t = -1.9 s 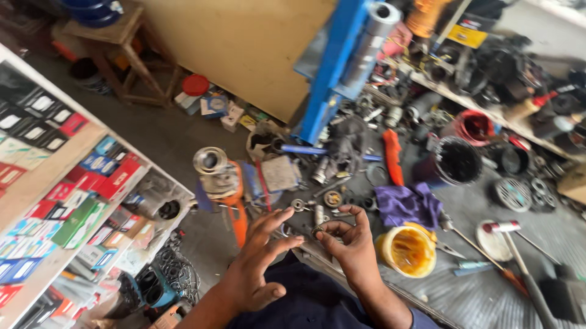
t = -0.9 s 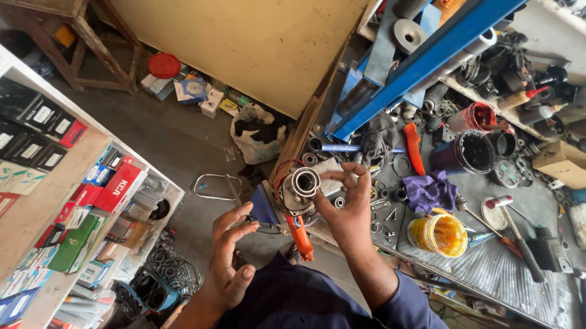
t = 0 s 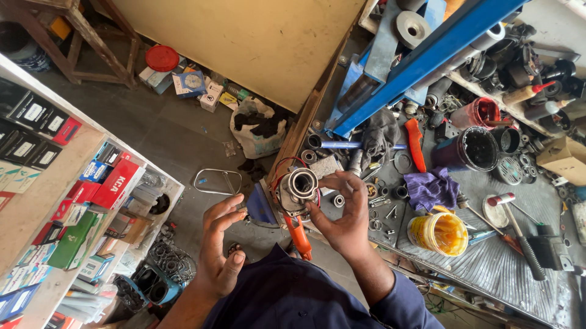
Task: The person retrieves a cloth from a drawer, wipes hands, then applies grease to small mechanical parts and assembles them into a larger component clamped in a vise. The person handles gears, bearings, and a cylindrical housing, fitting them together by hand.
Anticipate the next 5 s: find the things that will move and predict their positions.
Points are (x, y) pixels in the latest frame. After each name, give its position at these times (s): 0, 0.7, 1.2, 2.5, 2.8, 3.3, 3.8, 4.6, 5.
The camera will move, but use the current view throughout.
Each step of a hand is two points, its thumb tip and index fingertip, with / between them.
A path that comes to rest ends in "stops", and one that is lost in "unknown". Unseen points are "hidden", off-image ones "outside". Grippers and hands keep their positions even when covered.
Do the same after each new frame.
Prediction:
purple cloth: (431, 189) (431, 189) (431, 189) (431, 189) (428, 189) (493, 197) (509, 196) (533, 187) (528, 200)
left hand: (242, 253)/(242, 212) (252, 251)/(248, 212) (251, 250)/(247, 213) (377, 274)/(380, 246) (420, 253)/(425, 229) (519, 238)/(524, 201) (539, 203)/(535, 205) (376, 208)/(363, 199) (364, 211)/(350, 202)
right hand: (308, 206)/(338, 173) (311, 206)/(329, 165) (325, 217)/(354, 184) (463, 199)/(466, 179) (445, 205)/(440, 186) (513, 196)/(531, 190) (525, 207)/(559, 200) (540, 211)/(547, 193) (495, 227)/(513, 217)

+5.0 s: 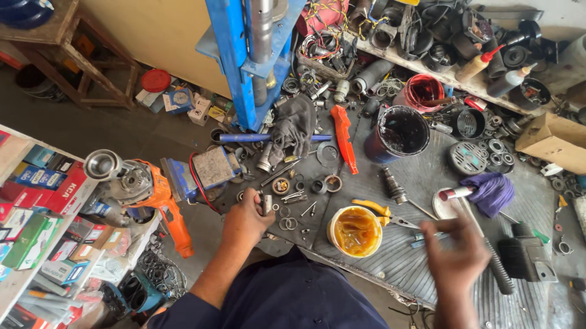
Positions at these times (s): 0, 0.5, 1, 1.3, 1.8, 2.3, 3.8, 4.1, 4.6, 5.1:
hollow silver piston cylinder: (266, 204) (302, 246) (349, 275) (369, 247) (358, 243) (349, 240) (439, 261) (412, 261) (383, 256) (387, 261)
small steel striker plug: (261, 195) (261, 195) (261, 195) (261, 195) (261, 195) (288, 216) hidden (356, 226) (360, 253) (378, 259)
left hand: (275, 210)/(257, 200) (259, 196)/(257, 187) (262, 186)/(262, 187) (261, 187)/(260, 186) (267, 195)/(263, 190) (284, 222)/(282, 213) (342, 229)/(340, 227) (346, 225)/(339, 220) (353, 255)/(351, 247) (374, 264)/(368, 256)
right hand: (421, 224)/(443, 211) (295, 248)/(286, 243) (341, 287)/(348, 259) (374, 260)/(375, 243) (367, 245)/(363, 240) (360, 244)/(348, 230) (432, 274)/(437, 259) (407, 273)/(408, 257) (384, 270)/(383, 253) (388, 274)/(388, 254)

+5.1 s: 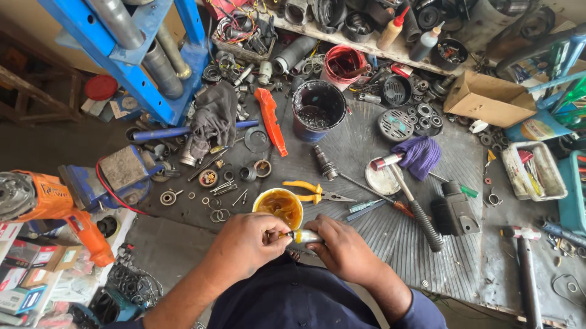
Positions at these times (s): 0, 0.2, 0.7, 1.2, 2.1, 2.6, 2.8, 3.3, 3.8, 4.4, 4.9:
hollow silver piston cylinder: (308, 237) (313, 238) (305, 252) (311, 257) (332, 253) (342, 248) (328, 242) (323, 238) (310, 249) (290, 244) (222, 244)
left hand: (289, 241)/(285, 234) (294, 242)/(290, 234) (290, 248)/(312, 211) (300, 250)/(317, 218) (263, 237)/(337, 236) (311, 302)/(326, 236) (320, 301)/(340, 241) (247, 262)/(320, 217) (299, 255)/(307, 213) (264, 295)/(278, 239) (144, 255)/(159, 219)
right hand: (310, 249)/(308, 229) (312, 250)/(311, 230) (299, 261)/(303, 239) (303, 262)/(308, 241) (346, 250)/(322, 263) (356, 250)/(329, 257) (346, 252)/(316, 245) (328, 250)/(312, 239) (313, 260)/(304, 244) (297, 252)/(286, 238) (234, 254)/(226, 243)

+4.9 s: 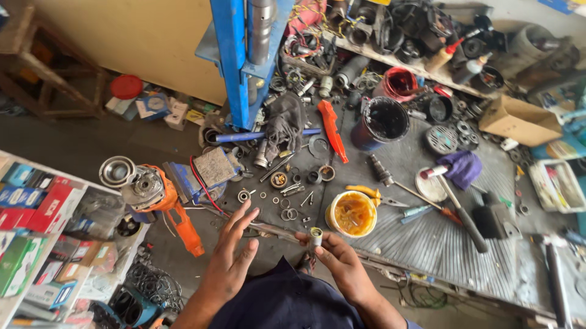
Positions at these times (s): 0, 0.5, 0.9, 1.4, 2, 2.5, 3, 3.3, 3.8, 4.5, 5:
purple cloth: (461, 168) (461, 168) (461, 168) (461, 168) (461, 168) (466, 164) (407, 227) (403, 237) (478, 249) (425, 243) (426, 252)
hollow silver piston cylinder: (316, 238) (326, 253) (337, 260) (323, 261) (385, 248) (404, 222) stops
left hand: (256, 244)/(256, 214) (258, 238)/(293, 220) (275, 255)/(326, 251) (294, 309)/(320, 255) (338, 285)/(347, 248) (394, 268)/(395, 240) (420, 273)/(415, 240) (411, 236)/(408, 237) (480, 283)/(486, 255) (445, 233)/(432, 244) (431, 258)/(417, 242)
right hand: (319, 248)/(306, 239) (332, 260)/(320, 244) (325, 269)/(334, 252) (317, 271)/(329, 256) (379, 257)/(391, 249) (470, 164)/(492, 154) (435, 245)/(438, 242) (420, 249)/(428, 247) (492, 253)/(487, 238) (461, 278)/(416, 261) (441, 255)/(470, 226)

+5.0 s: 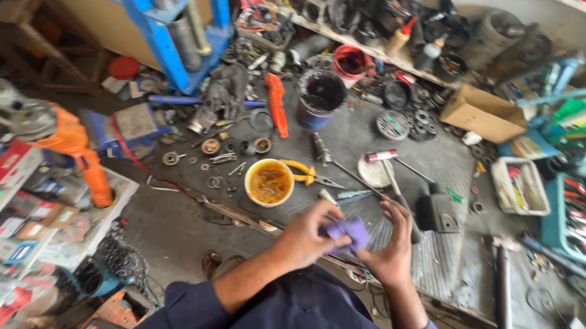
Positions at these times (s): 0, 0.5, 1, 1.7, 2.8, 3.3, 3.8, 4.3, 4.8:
purple cloth: (346, 234) (358, 221) (401, 177) (379, 170) stops
hollow silver piston cylinder: (328, 197) (328, 197) (328, 197) (328, 197) (328, 197) (328, 197) (328, 197) (328, 197) (330, 219)
round bearing with protruding pin: (171, 158) (171, 158) (171, 158) hidden (278, 237) (362, 248) (363, 242) (365, 236) (366, 230)
short metal wrist pin: hidden (232, 191) (232, 191) (232, 191) (232, 191) (232, 191) (232, 191) (272, 214) (315, 240)
left hand: (342, 237)/(335, 220) (341, 240)/(349, 213) (271, 222)/(279, 212) (176, 168)/(178, 149) (266, 242)/(281, 227) (330, 247)/(335, 235) (220, 200)/(219, 196) (234, 196)/(230, 190) (315, 243)/(316, 235)
right hand: (357, 236)/(388, 206) (356, 226)/(359, 208) (397, 186)/(406, 176) (357, 193)/(362, 189) (281, 254)/(289, 233) (352, 253)/(362, 240) (336, 230)/(347, 215) (326, 219)/(336, 210) (327, 232)/(337, 221)

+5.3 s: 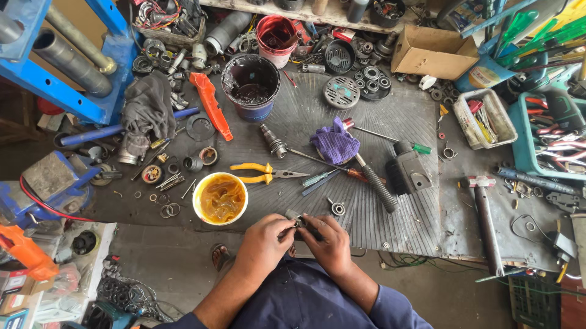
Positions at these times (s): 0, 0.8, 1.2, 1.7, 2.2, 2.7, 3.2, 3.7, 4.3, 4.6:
hollow silver piston cylinder: (296, 218) (297, 222) (296, 222) (295, 223) (303, 227) (293, 241) (280, 246) (205, 268) (156, 271) (166, 264)
left hand: (293, 230)/(292, 220) (292, 226)/(295, 217) (292, 225)/(295, 221) (295, 225)/(292, 219) (299, 229)/(294, 215) (301, 251)/(299, 231) (286, 256)/(283, 236) (215, 275)/(211, 257) (166, 275)/(163, 252) (174, 268)/(172, 248)
right hand: (299, 228)/(304, 211) (299, 232)/(303, 212) (300, 232)/(300, 215) (297, 238)/(302, 218) (313, 239)/(316, 224) (304, 253)/(303, 237) (290, 262)/(286, 242) (337, 209)/(346, 198) (332, 207)/(343, 199) (336, 198)/(345, 190)

